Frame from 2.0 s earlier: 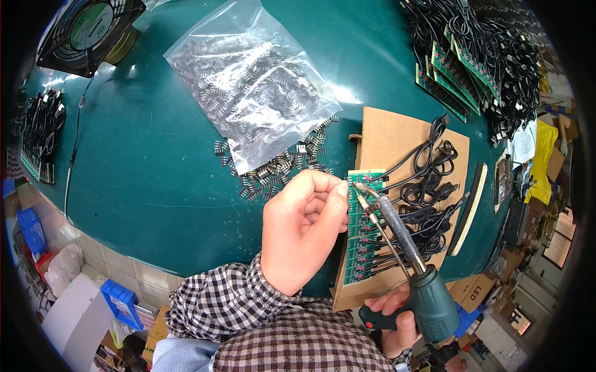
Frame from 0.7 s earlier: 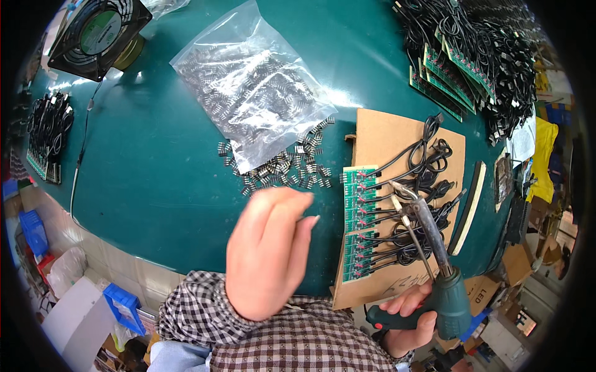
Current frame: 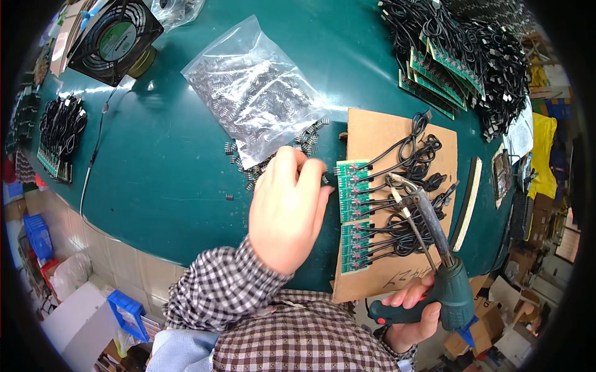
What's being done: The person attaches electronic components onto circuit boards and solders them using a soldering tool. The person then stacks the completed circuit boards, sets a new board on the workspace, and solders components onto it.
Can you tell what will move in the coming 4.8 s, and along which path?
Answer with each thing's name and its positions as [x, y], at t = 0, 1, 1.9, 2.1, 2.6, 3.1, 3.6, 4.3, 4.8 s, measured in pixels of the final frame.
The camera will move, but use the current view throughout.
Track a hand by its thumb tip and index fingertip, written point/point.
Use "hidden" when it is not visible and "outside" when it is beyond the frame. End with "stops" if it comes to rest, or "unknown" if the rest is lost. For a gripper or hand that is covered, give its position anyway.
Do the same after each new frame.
green soldering gun: [450, 272] [447, 231] [456, 264] [440, 272] [428, 275] [425, 275] [422, 275] [416, 270] [415, 270]
small black pin connector: hidden [386, 256] [338, 181] stops
left hand: [319, 188]/[316, 176] [369, 260]/[372, 247] [335, 191]/[333, 193] stops
right hand: [441, 304]/[428, 276] [384, 262]/[401, 252] [425, 292]/[433, 260] [426, 302]/[419, 271] [412, 306]/[402, 283] [410, 305]/[399, 285] [404, 305]/[396, 289] [398, 301]/[394, 287] [395, 300]/[387, 297]

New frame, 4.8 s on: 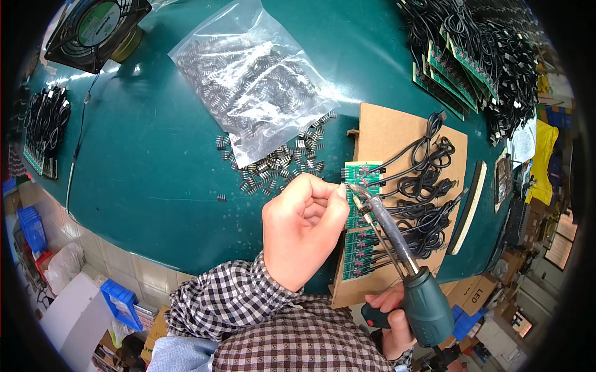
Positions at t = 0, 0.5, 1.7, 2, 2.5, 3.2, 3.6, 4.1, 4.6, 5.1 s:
green soldering gun: [417, 279] [415, 282] [444, 287] [446, 287] [447, 279] [457, 260] [447, 267] [461, 277] [444, 287] [432, 293]
small black pin connector: hidden hidden hidden hidden [307, 182] [397, 284] [386, 288] [340, 200] stops
left hand: [341, 192]/[338, 198] [341, 192]/[338, 198] [299, 194]/[296, 186] [311, 189]/[310, 183] [296, 189]/[292, 179] [381, 292]/[385, 280] [373, 295]/[375, 287] [336, 209]/[331, 208] [339, 204]/[335, 204] unknown
right hand: [396, 312]/[386, 304] [397, 314]/[385, 308] [429, 318]/[423, 285] [431, 319]/[423, 286] [433, 311]/[426, 276] [392, 291]/[416, 274] [382, 290]/[403, 281] [412, 301]/[432, 272] [416, 314]/[424, 284] [415, 324]/[415, 289]

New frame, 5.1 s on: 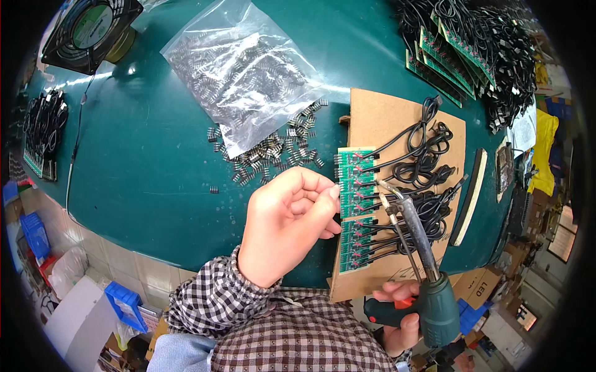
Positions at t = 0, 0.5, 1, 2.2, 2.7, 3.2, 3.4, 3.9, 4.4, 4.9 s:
green soldering gun: [435, 285] [423, 285] [422, 282] [415, 281] [415, 283] [421, 281] [419, 278] [416, 282] [423, 285] [438, 282]
right hand: [417, 318]/[417, 281] [404, 318]/[397, 290] [404, 316]/[400, 286] [397, 313]/[386, 305] [394, 315]/[386, 300] [404, 313]/[398, 290] [404, 313]/[397, 289] [399, 313]/[390, 299] [405, 315]/[398, 298] [421, 314]/[416, 285]

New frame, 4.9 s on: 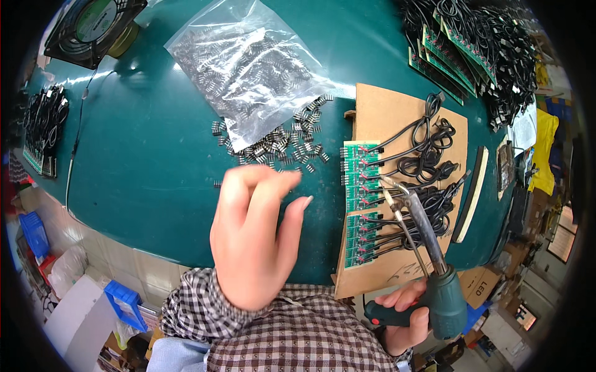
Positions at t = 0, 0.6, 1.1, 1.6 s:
green soldering gun: [441, 277] [448, 273] [452, 242] [462, 252]
left hand: [295, 198]/[292, 180] [288, 179]/[285, 178] [373, 272]/[368, 253] [374, 289]/[380, 278]
right hand: [425, 310]/[419, 281] [434, 307]/[425, 275] [387, 277]/[405, 261] [393, 290]/[429, 260]

